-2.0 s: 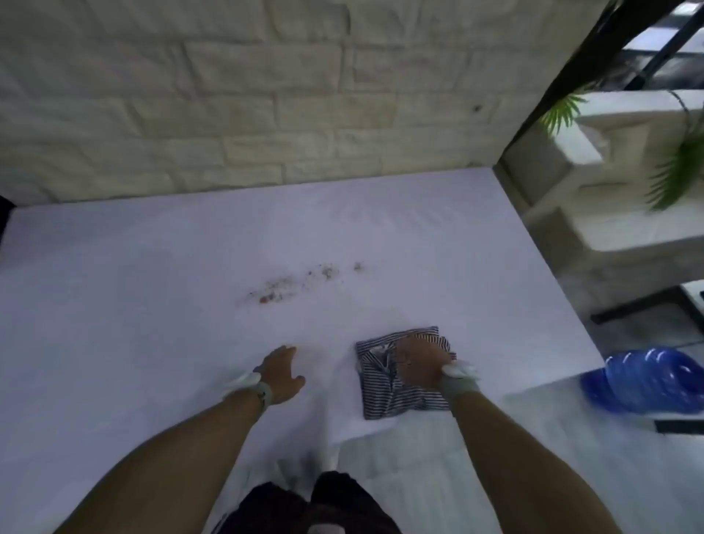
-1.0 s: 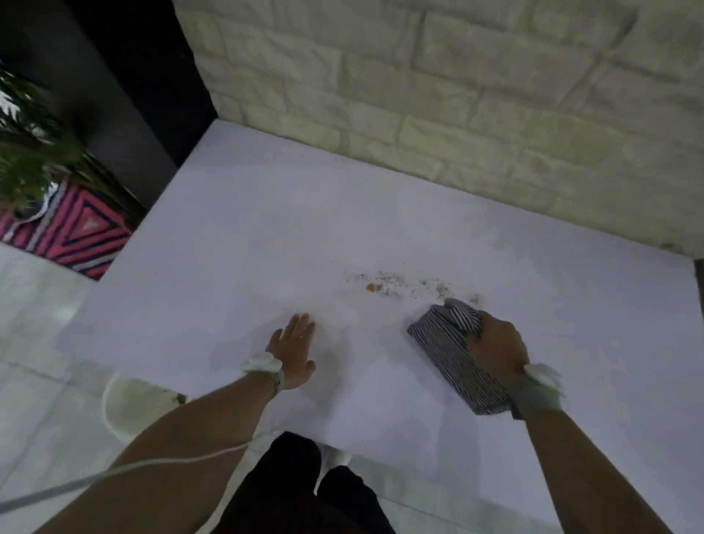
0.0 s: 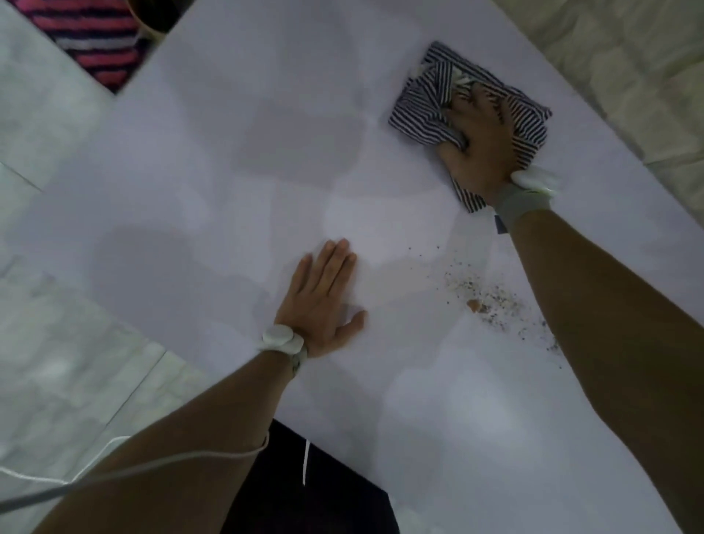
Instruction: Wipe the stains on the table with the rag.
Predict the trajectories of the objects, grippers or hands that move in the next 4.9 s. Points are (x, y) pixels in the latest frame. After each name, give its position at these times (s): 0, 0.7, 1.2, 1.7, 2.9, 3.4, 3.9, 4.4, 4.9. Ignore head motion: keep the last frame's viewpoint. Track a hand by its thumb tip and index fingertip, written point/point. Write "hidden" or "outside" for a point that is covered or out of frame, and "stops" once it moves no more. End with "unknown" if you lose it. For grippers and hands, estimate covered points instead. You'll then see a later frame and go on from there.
striped rag: (462, 116) (446, 339) (461, 383) outside (541, 322) (491, 410) (583, 460) outside outside
brown crumbs: (495, 308) (574, 386) (624, 508) (624, 508) (494, 418) (466, 416) (445, 415) stops
left hand: (360, 309)/(346, 253) (362, 311)/(350, 254) (362, 311)/(349, 258) (469, 309)/(476, 267) (467, 292)/(475, 255) (464, 291)/(471, 254) (482, 313)/(471, 255) (560, 386)/(582, 351) (564, 377)/(587, 348)
right hand: (436, 144)/(436, 121) (427, 364)/(418, 338) (460, 385)/(449, 357) outside (507, 342)/(508, 313) (467, 428)/(459, 400) (584, 470)/(572, 457) outside (641, 529)/(672, 532)

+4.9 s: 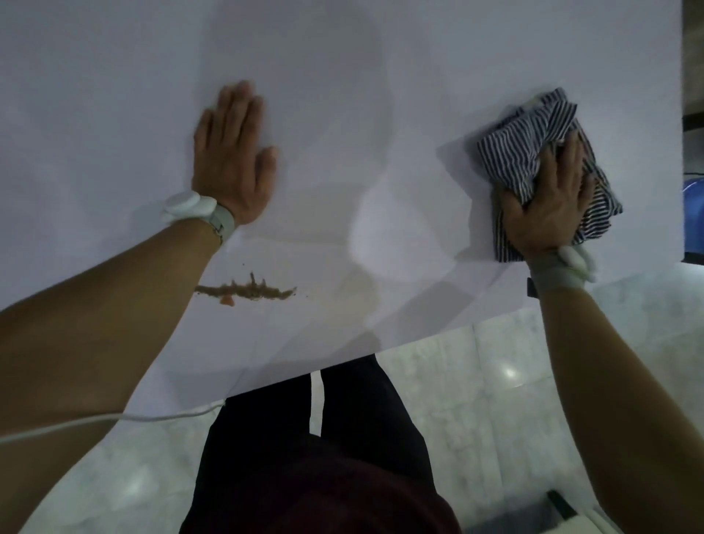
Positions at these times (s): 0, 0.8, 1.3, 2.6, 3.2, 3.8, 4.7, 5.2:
striped rag: (546, 171) (281, 278) (171, 299) outside (82, 273) outside outside outside
brown crumbs: (246, 291) (236, 292) hidden (166, 316) (178, 322) (186, 324) stops
left hand: (270, 148)/(254, 98) (241, 144)/(254, 112) (31, 227)/(14, 186) (16, 237)/outside (7, 240)/outside outside outside outside
right hand: (506, 180)/(549, 144) (267, 281)/(302, 239) (180, 306)/(204, 259) (29, 85)/(18, 27) (150, 301)/(131, 280) outside/(20, 250) outside outside

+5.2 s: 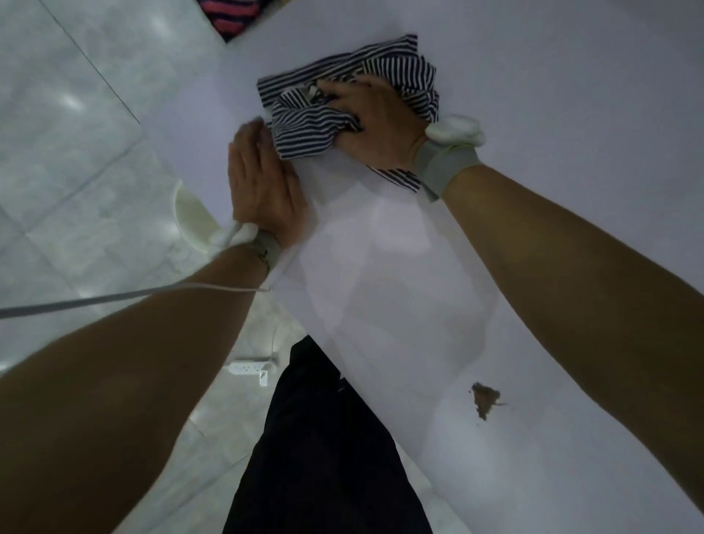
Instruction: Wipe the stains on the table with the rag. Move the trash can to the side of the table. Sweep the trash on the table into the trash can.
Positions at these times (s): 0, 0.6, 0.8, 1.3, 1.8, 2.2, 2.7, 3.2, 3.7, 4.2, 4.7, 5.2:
striped rag: (350, 105) (439, 287) (454, 333) (484, 357) (515, 230) (531, 242) (520, 256) (520, 256) (520, 256) (520, 256) (520, 256) (556, 266)
white trash can: (195, 218) (195, 218) (195, 218) (195, 218) (195, 218) (195, 218) (195, 218) (203, 204) (224, 219) (257, 298) (356, 412) (383, 457)
left hand: (284, 162)/(263, 126) (317, 173)/(287, 118) (318, 176)/(286, 120) (320, 178)/(292, 124) (305, 168)/(273, 116) (307, 170)/(284, 124) (95, 199)/(88, 204) (160, 219)/(152, 218) (180, 221)/(177, 219) (187, 289)/(184, 287) (320, 369)/(313, 369) (354, 400)/(345, 405)
right hand: (331, 137)/(319, 110) (433, 343)/(416, 317) (446, 386)/(429, 357) (483, 392)/(464, 369) (451, 292)/(488, 239) (465, 277)/(497, 246) (119, 276)/(116, 282) (232, 212)/(251, 203) (252, 217)/(277, 210) (264, 306)/(300, 285) (419, 294)/(460, 237) (562, 309)/(564, 285)

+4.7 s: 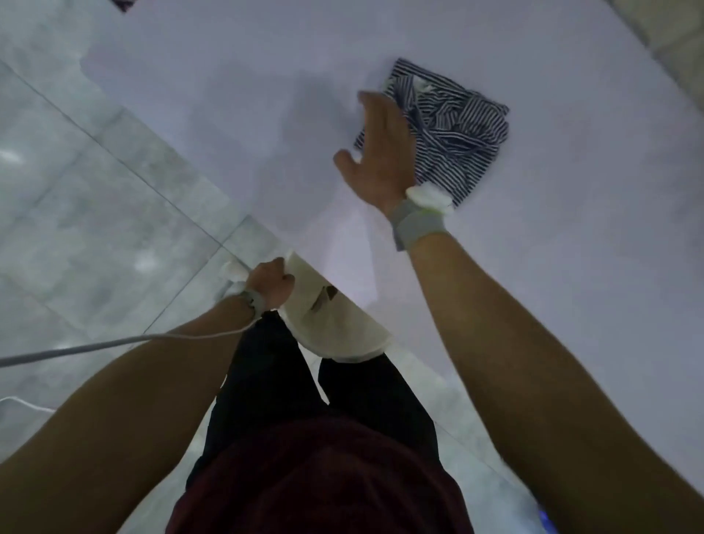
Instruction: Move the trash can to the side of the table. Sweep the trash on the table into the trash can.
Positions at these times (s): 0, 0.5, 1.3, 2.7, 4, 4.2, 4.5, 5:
striped rag: (442, 132) (463, 144) (354, 323) (293, 202) (448, 3) outside (295, 45) (288, 233)
white trash can: (330, 317) (362, 348) (329, 352) (257, 264) (258, 265) (259, 266) (261, 264) (266, 277)
left hand: (287, 276)/(281, 278) (321, 293)/(314, 299) (303, 295)/(298, 292) (193, 213)/(204, 221) (212, 202)/(222, 206) (214, 205)/(219, 211) (213, 204)/(227, 206) (207, 224)/(211, 233)
right hand: (340, 154)/(362, 103) (462, 159)/(464, 145) (359, 328)/(355, 310) (260, 209)/(262, 195) outside outside (267, 13)/outside (261, 226)/(229, 205)

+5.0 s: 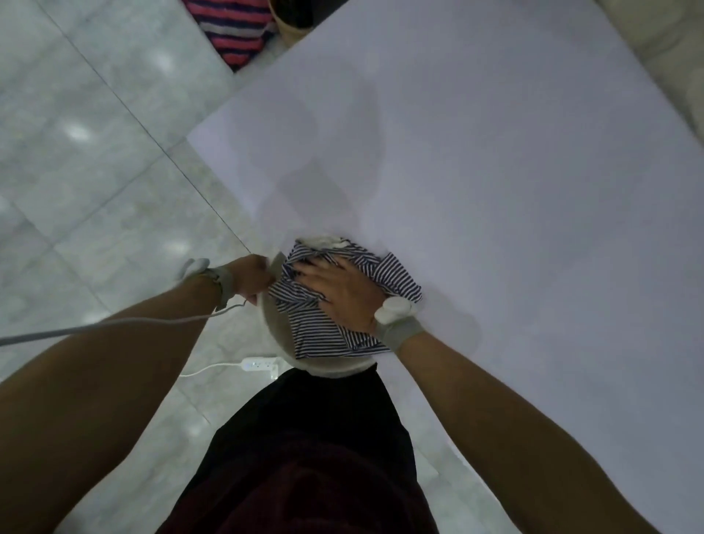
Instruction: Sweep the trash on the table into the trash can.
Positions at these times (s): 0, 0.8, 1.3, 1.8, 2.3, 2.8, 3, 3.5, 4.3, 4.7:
striped rag: (341, 299) (415, 411) outside outside (702, 368) (582, 418) (530, 477) outside outside outside
white trash can: (313, 336) (332, 384) (391, 444) (427, 479) (435, 485) (430, 481) (420, 475) (413, 491) (461, 524) (465, 530)
left hand: (270, 282)/(271, 287) (299, 341)/(301, 337) (364, 394)/(360, 380) (401, 423)/(396, 414) (403, 423)/(405, 429) (401, 423)/(397, 424) (403, 425)/(395, 404) (401, 433)/(395, 423) (440, 478)/(432, 455) (445, 480)/(441, 461)
right hand: (322, 299)/(297, 275) (455, 363)/(455, 334) outside (682, 466)/outside (648, 329)/(679, 310) (507, 399)/(511, 362) (461, 453)/(461, 419) (473, 527)/(475, 500) outside outside

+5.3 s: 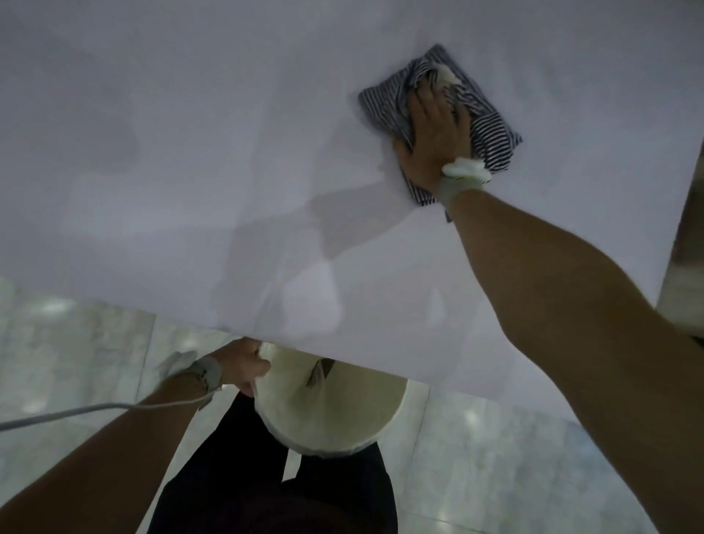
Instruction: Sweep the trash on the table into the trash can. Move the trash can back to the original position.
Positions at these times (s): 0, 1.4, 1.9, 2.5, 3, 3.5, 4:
striped rag: (440, 119) (184, 214) (91, 245) hidden hidden hidden hidden
white trash can: (329, 396) (227, 372) (53, 356) outside (1, 287) (66, 261) (11, 270)
left hand: (263, 367)/(263, 359) (167, 368)/(165, 366) (2, 394)/(18, 390) outside (4, 333)/(9, 335) (69, 297)/(66, 300) (3, 299)/(5, 305)
right hand: (398, 137)/(415, 98) (222, 267)/(222, 220) (36, 367)/(20, 348) outside (12, 260)/(28, 251) (83, 242)/(91, 237) (27, 263)/(48, 243)

